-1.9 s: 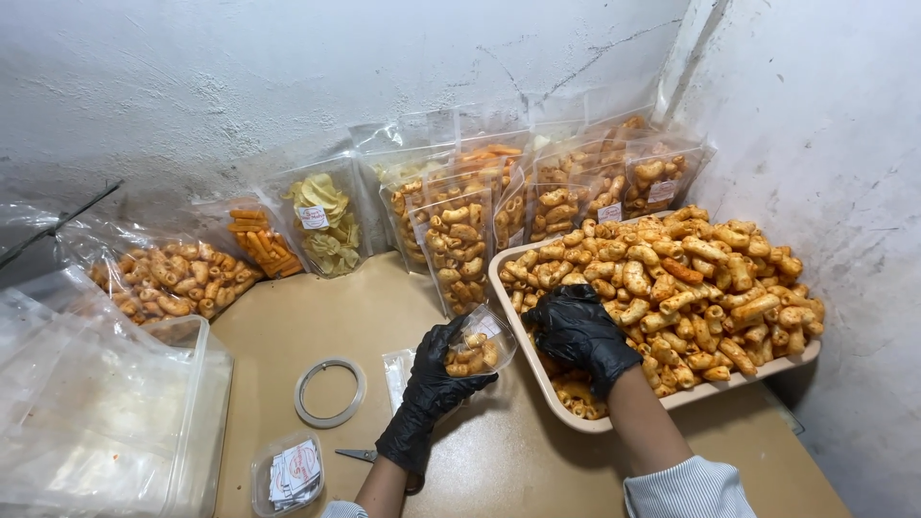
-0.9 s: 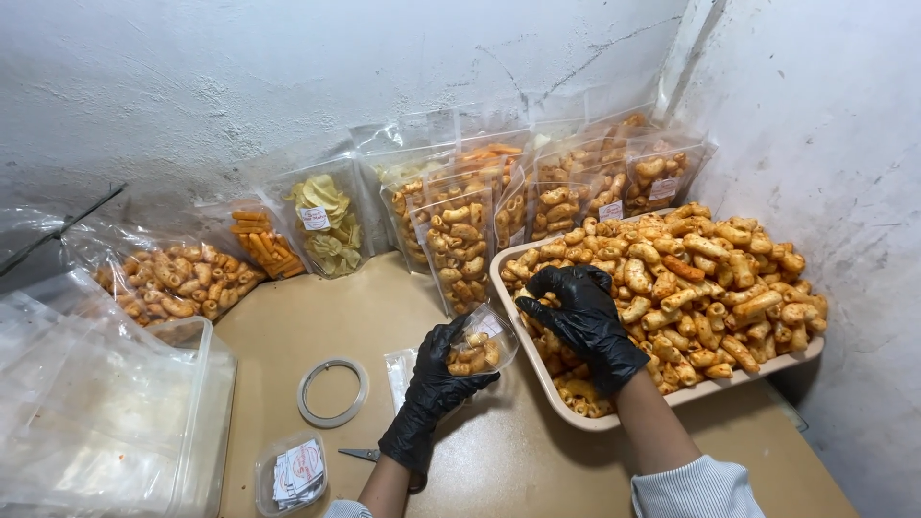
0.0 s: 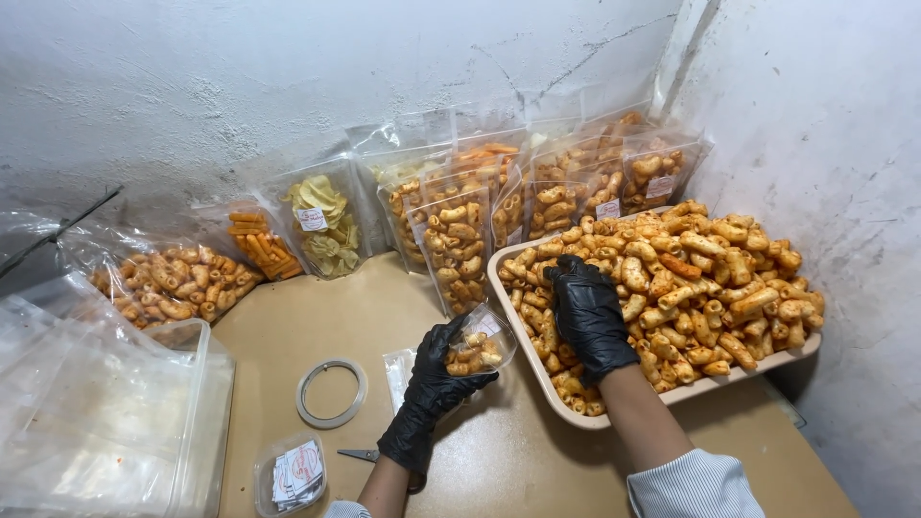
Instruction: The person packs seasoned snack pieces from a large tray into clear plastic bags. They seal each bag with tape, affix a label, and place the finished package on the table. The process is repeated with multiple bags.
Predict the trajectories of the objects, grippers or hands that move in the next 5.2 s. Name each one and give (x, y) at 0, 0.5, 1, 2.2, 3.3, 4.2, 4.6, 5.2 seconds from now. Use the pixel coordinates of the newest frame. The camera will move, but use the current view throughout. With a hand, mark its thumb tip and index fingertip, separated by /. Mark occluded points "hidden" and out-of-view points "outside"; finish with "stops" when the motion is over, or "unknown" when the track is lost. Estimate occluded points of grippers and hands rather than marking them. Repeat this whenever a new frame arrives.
clear labeled plastic bag of snacks: (476, 348) (476, 349) (475, 350) (479, 349) (467, 339) (465, 373) (451, 355) (448, 370)
left hand: (494, 370)/(463, 317) (496, 372)/(466, 318) (496, 374)/(465, 318) (499, 375)/(467, 315) (493, 350)/(454, 307) (467, 324)/(471, 316) (455, 310)/(459, 316) (482, 355)/(476, 331)
right hand: (558, 294)/(545, 270) (554, 269)/(539, 250) (533, 293)/(520, 275) (516, 298)/(511, 299) (491, 325)/(498, 308) (482, 323)/(473, 299) (470, 370)/(471, 346) (483, 347)/(477, 335)

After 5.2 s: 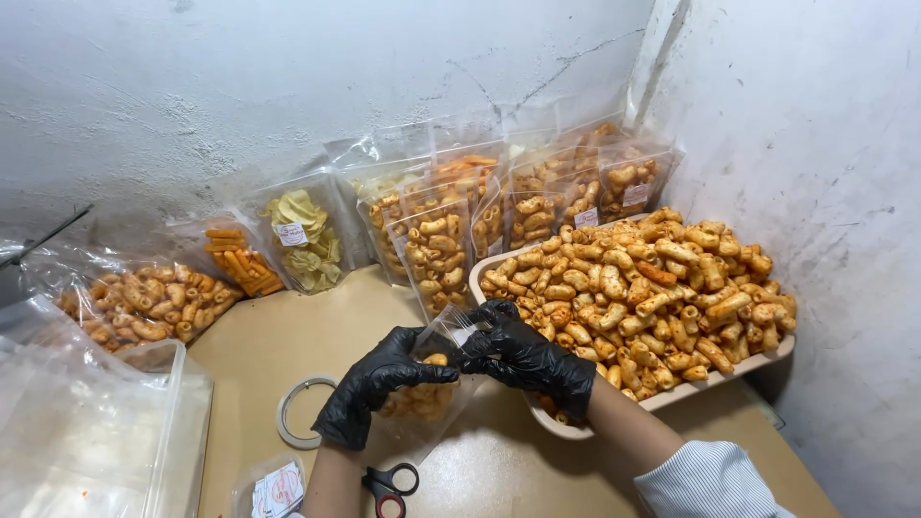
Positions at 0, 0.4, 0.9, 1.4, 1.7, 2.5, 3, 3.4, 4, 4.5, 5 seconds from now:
clear labeled plastic bag of snacks: (429, 386) (438, 400) (436, 405) (454, 362) (462, 356) (465, 355) (452, 350) stops
left hand: (462, 370)/(457, 345) (485, 374)/(477, 354) (465, 393)/(463, 375) (483, 394)/(422, 295) (501, 366)/(459, 307) (479, 375)/(457, 318) (475, 384)/(455, 337) (474, 382)/(451, 347) (471, 374)/(451, 336) (474, 365)/(442, 313) (483, 374)/(453, 341)
right hand: (465, 361)/(459, 349) (463, 360)/(456, 359) (469, 346)/(464, 346) (470, 329)/(468, 329) (494, 320)/(485, 328) (502, 291)/(495, 273) (486, 307)/(474, 297) (497, 303)/(482, 282) (479, 280)/(472, 277) (491, 300)/(489, 291) (492, 297)/(489, 294)

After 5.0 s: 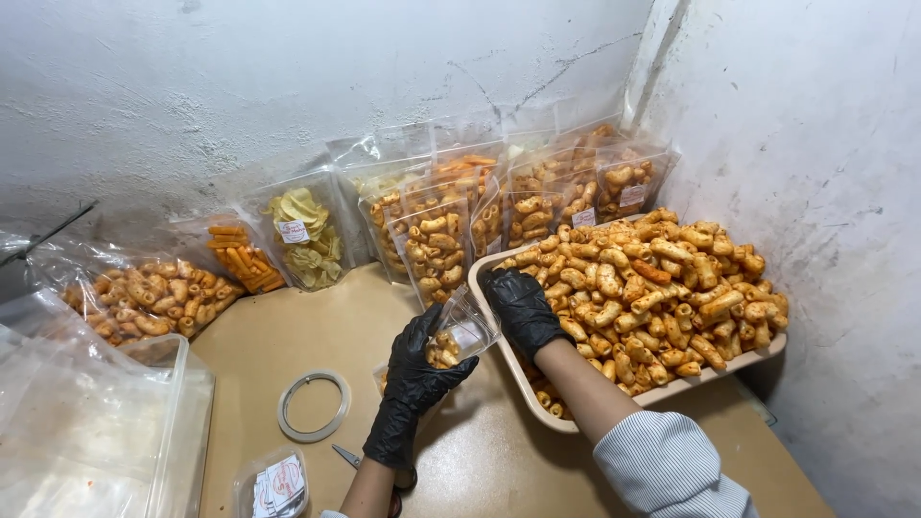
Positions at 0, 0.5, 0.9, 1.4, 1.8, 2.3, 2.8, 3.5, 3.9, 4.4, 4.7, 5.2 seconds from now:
handful of seasoned tube snacks: hidden hidden hidden hidden hidden hidden (485, 301) (467, 338) (456, 334) hidden hidden hidden
left hand: (481, 367)/(451, 334) (473, 361)/(447, 327) (472, 360)/(443, 312) (473, 360)/(441, 306) (473, 361)/(441, 309) (475, 341)/(441, 341) (470, 353)/(444, 323) (474, 361)/(440, 323) (472, 358)/(438, 313) (474, 358)/(438, 317) (472, 362)/(439, 323) (472, 356)/(436, 310)
right hand: (490, 292)/(488, 289) (492, 294)/(487, 290) (493, 297)/(491, 295) (497, 301)/(498, 303) (496, 302)/(494, 300) (501, 291)/(493, 289) (494, 278)/(472, 279) (496, 276)/(484, 270) (500, 303)/(500, 291) (469, 294)/(465, 293) (503, 306)/(507, 297) (502, 318)/(503, 302)

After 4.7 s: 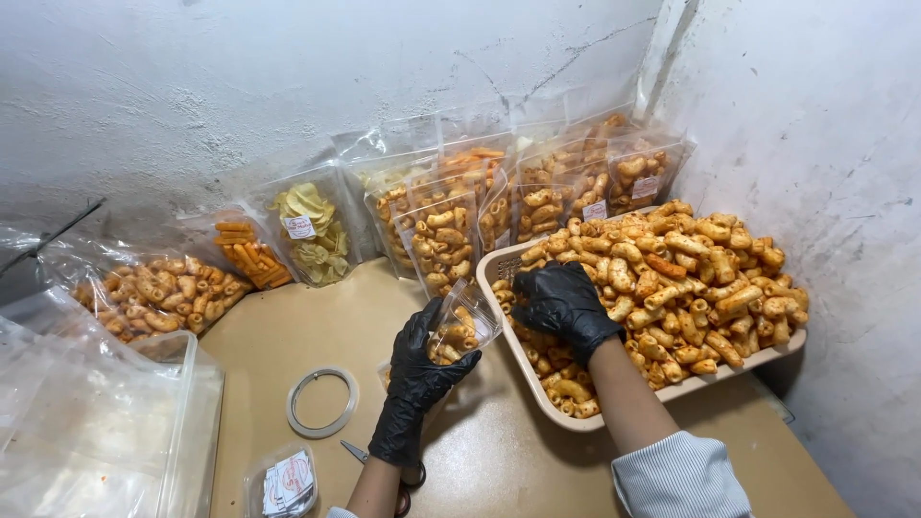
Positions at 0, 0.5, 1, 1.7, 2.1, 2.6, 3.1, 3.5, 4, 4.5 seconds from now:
right hand: (511, 301)/(516, 293) (510, 313)/(511, 297) (479, 286)/(485, 286) (520, 307)/(513, 281) (495, 278)/(496, 274) (516, 298)/(515, 276) (516, 315)/(511, 285) (513, 312)/(504, 293) (510, 283)/(504, 264) (473, 313)/(473, 294)

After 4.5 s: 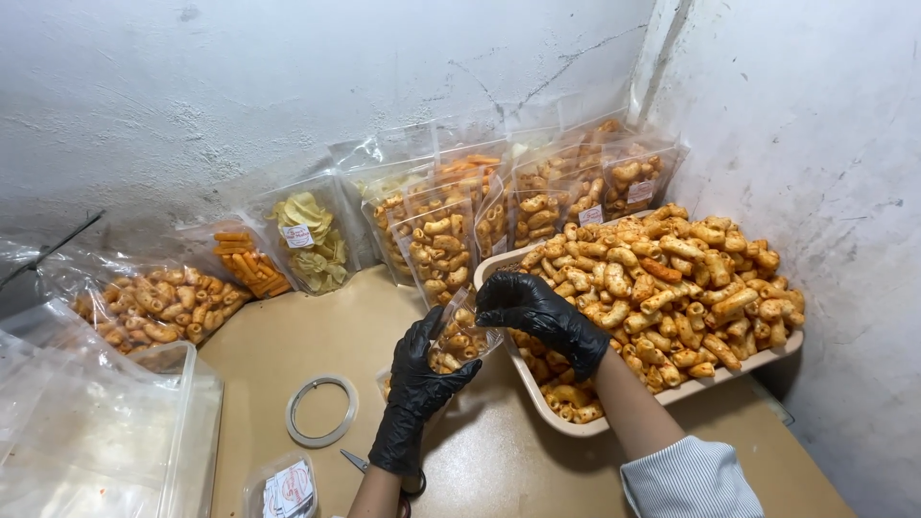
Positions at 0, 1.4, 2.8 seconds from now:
clear labeled plastic bag of snacks: (458, 340) (456, 337) (437, 399)
left hand: (471, 366)/(450, 325) (476, 353)/(440, 313) (415, 326)/(423, 325)
right hand: (470, 320)/(469, 302) (502, 312)/(504, 291) (457, 363)/(437, 353)

